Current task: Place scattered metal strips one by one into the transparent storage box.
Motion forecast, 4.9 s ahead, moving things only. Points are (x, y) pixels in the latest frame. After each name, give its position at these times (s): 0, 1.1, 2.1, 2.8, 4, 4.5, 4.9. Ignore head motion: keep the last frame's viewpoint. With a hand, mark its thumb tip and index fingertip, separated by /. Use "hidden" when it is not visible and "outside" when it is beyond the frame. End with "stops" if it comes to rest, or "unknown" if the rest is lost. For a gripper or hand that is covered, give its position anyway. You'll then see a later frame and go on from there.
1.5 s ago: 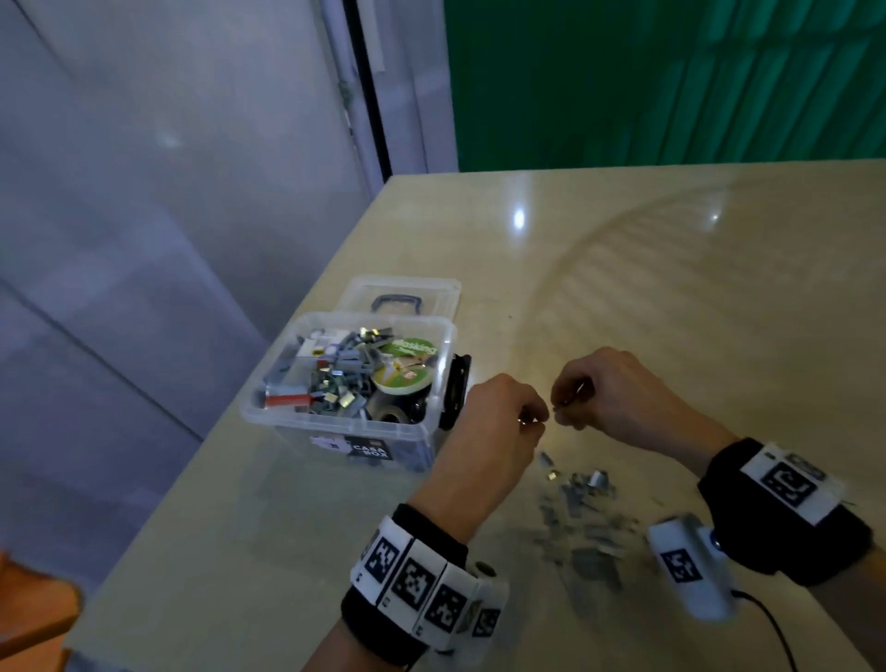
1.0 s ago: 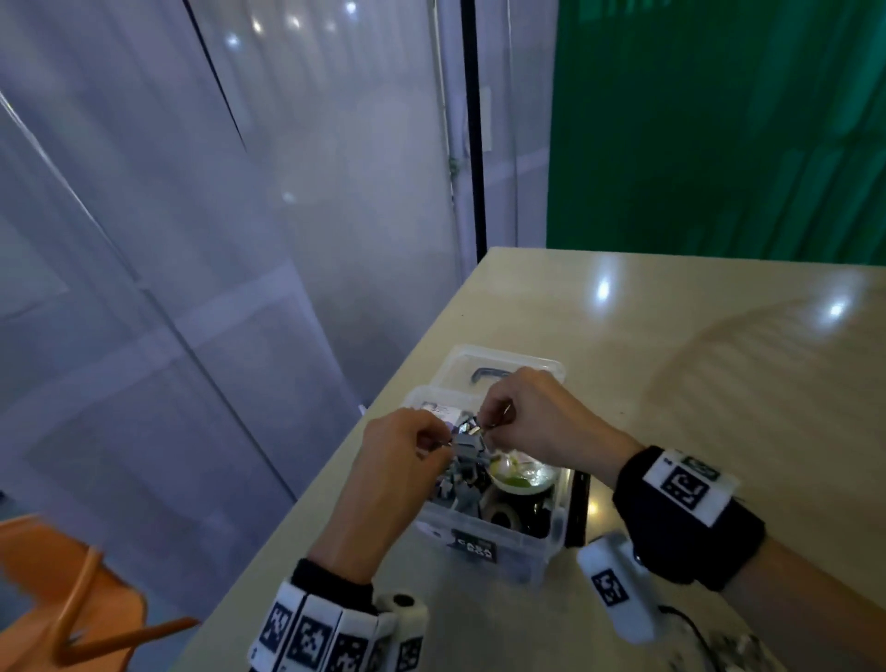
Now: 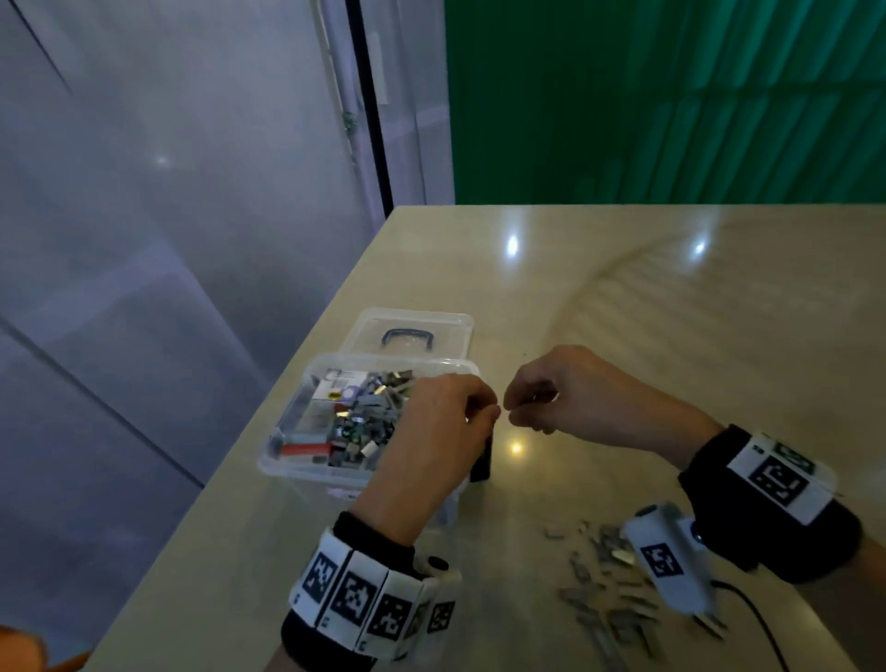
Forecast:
left hand: (505, 405)/(506, 408) (604, 529)/(605, 514) (606, 530)/(601, 515) (599, 537)/(600, 530) (358, 395)/(359, 397) (346, 377)/(358, 376) (465, 370)/(471, 367)
right hand: (519, 419)/(516, 420) (632, 549)/(623, 536) (644, 527)/(626, 523) (642, 538)/(625, 541) (390, 391)/(386, 400) (397, 360)/(390, 355) (481, 381)/(474, 376)

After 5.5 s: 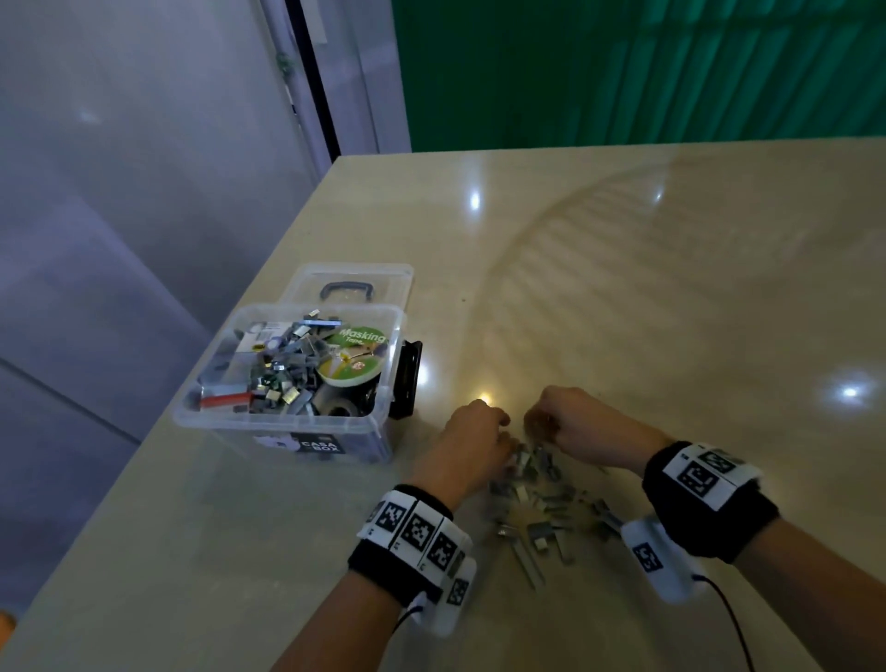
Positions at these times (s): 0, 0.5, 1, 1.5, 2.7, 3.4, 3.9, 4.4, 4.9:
small bunch of metal strips: hidden hidden hidden (499, 451) (357, 344) (257, 326) hidden hidden hidden
small bunch of metal strips: hidden hidden hidden (538, 455) (405, 332) (301, 314) hidden hidden hidden
left hand: (514, 441)/(507, 430) (519, 464)/(518, 453) (514, 460)/(516, 446) (504, 459)/(509, 449) (353, 352)/(358, 334) (259, 324)/(268, 318) (497, 392)/(501, 375) (535, 524)/(518, 452) (549, 494)/(533, 456)
right hand: (553, 425)/(538, 431) (550, 460)/(538, 459) (548, 465)/(538, 454) (550, 463)/(536, 456) (407, 337)/(390, 333) (313, 307)/(301, 313) (511, 405)/(506, 405) (559, 479)/(547, 460) (567, 487)/(562, 478)

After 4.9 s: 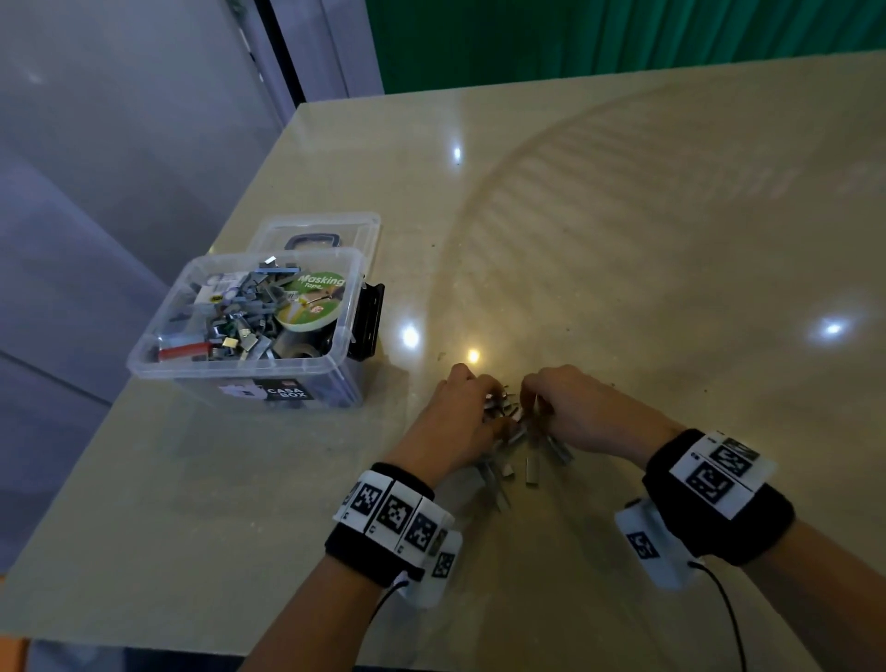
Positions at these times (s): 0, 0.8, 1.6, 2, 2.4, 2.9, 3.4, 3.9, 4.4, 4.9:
left hand: (514, 423)/(500, 390) (495, 404)/(478, 395) (486, 403)/(483, 399) (476, 394)/(481, 391) (408, 326)/(416, 323) (210, 318)/(225, 316) (222, 272)/(237, 263) (444, 320)/(455, 307) (465, 388)/(476, 380) (502, 416)/(492, 388)
right hand: (531, 415)/(526, 407) (509, 422)/(518, 395) (517, 411)/(504, 395) (516, 392)/(512, 401) (466, 318)/(455, 331) (264, 283)/(266, 298) (274, 261)/(272, 264) (471, 339)/(476, 338) (528, 378)/(516, 378) (550, 423)/(535, 416)

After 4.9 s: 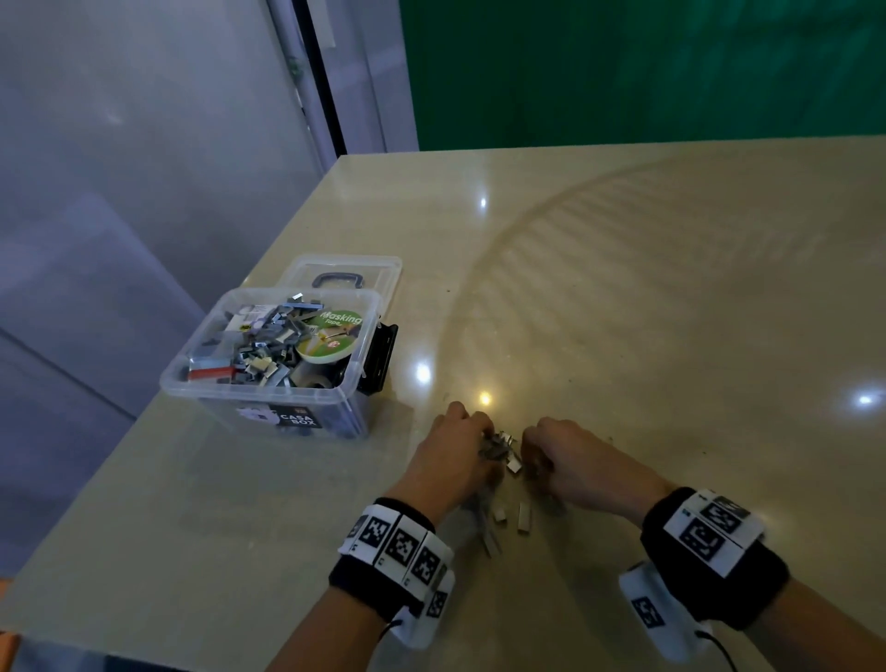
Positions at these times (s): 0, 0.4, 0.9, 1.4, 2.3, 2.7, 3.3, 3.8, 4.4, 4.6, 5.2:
small bunch of metal strips: hidden (490, 441) (473, 431) (491, 408) (243, 327) (246, 321) hidden hidden hidden hidden hidden
small bunch of metal strips: hidden (515, 439) (512, 434) (527, 408) (281, 304) (268, 297) hidden hidden hidden hidden hidden
left hand: (498, 461)/(492, 432) (490, 441)/(486, 430) (482, 434)/(480, 424) (494, 413)/(490, 402) (234, 332)/(246, 330) (242, 321)/(252, 314) (411, 322)/(419, 309) (475, 440)/(478, 422) (499, 428)/(503, 428) (498, 428)/(503, 421) (470, 380)/(479, 374)
right hand: (544, 472)/(530, 463) (510, 462)/(508, 420) (520, 430)/(510, 428) (533, 413)/(514, 414) (290, 309)/(273, 307) (282, 294)/(263, 292) (453, 360)/(449, 354) (530, 431)/(520, 431) (532, 435)/(526, 441) (525, 434)/(523, 433) (500, 383)/(500, 382)

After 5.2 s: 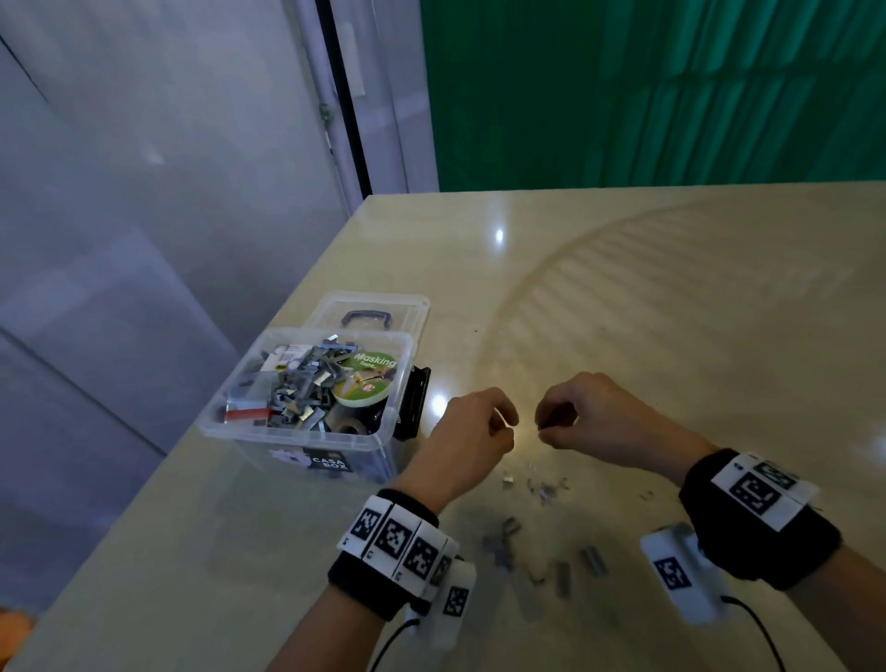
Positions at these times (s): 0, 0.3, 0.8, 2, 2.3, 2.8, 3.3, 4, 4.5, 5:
left hand: (507, 430)/(516, 423) (486, 462)/(487, 446) (502, 465)/(504, 464) (312, 354)/(317, 345) (298, 352)/(302, 338) (334, 323)/(336, 313) (506, 420)/(503, 415) (533, 511)/(523, 479) (515, 536)/(512, 502) (496, 528)/(505, 506)
right hand: (538, 434)/(538, 432) (581, 464)/(584, 467) (562, 471)/(551, 465) (347, 355)/(335, 355) (322, 339)/(312, 340) (369, 318)/(357, 319) (515, 428)/(514, 430) (560, 479)/(536, 480) (582, 560)/(575, 520) (573, 530)/(563, 508)

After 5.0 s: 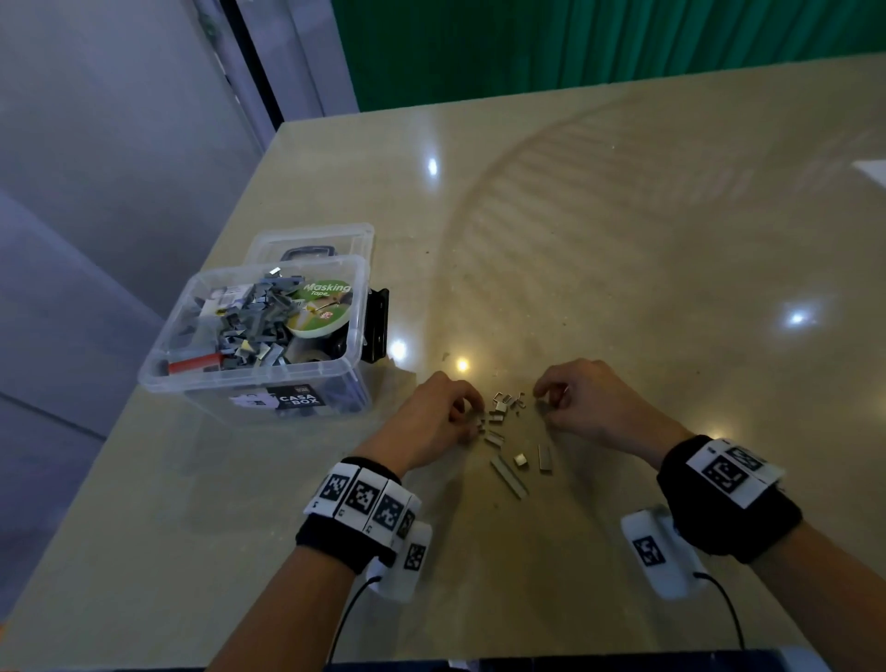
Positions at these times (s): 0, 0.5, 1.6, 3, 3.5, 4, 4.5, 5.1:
small bunch of metal strips: (468, 413) (471, 419) (383, 322) hidden hidden hidden hidden hidden
small bunch of metal strips: (547, 398) (507, 399) (450, 323) hidden hidden hidden hidden hidden
left hand: (478, 427)/(483, 407) (473, 419)/(470, 415) (381, 330)/(378, 323) (328, 252)/(333, 233) (485, 411)/(487, 400) (487, 410)/(499, 405) (489, 419)/(497, 406) (487, 425)/(500, 410)
right hand: (548, 415)/(536, 399) (509, 398)/(505, 395) (448, 325)/(432, 324) (367, 271)/(354, 266) (545, 400)/(537, 397) (524, 407)/(526, 407) (522, 425)/(521, 424) (528, 425)/(514, 410)

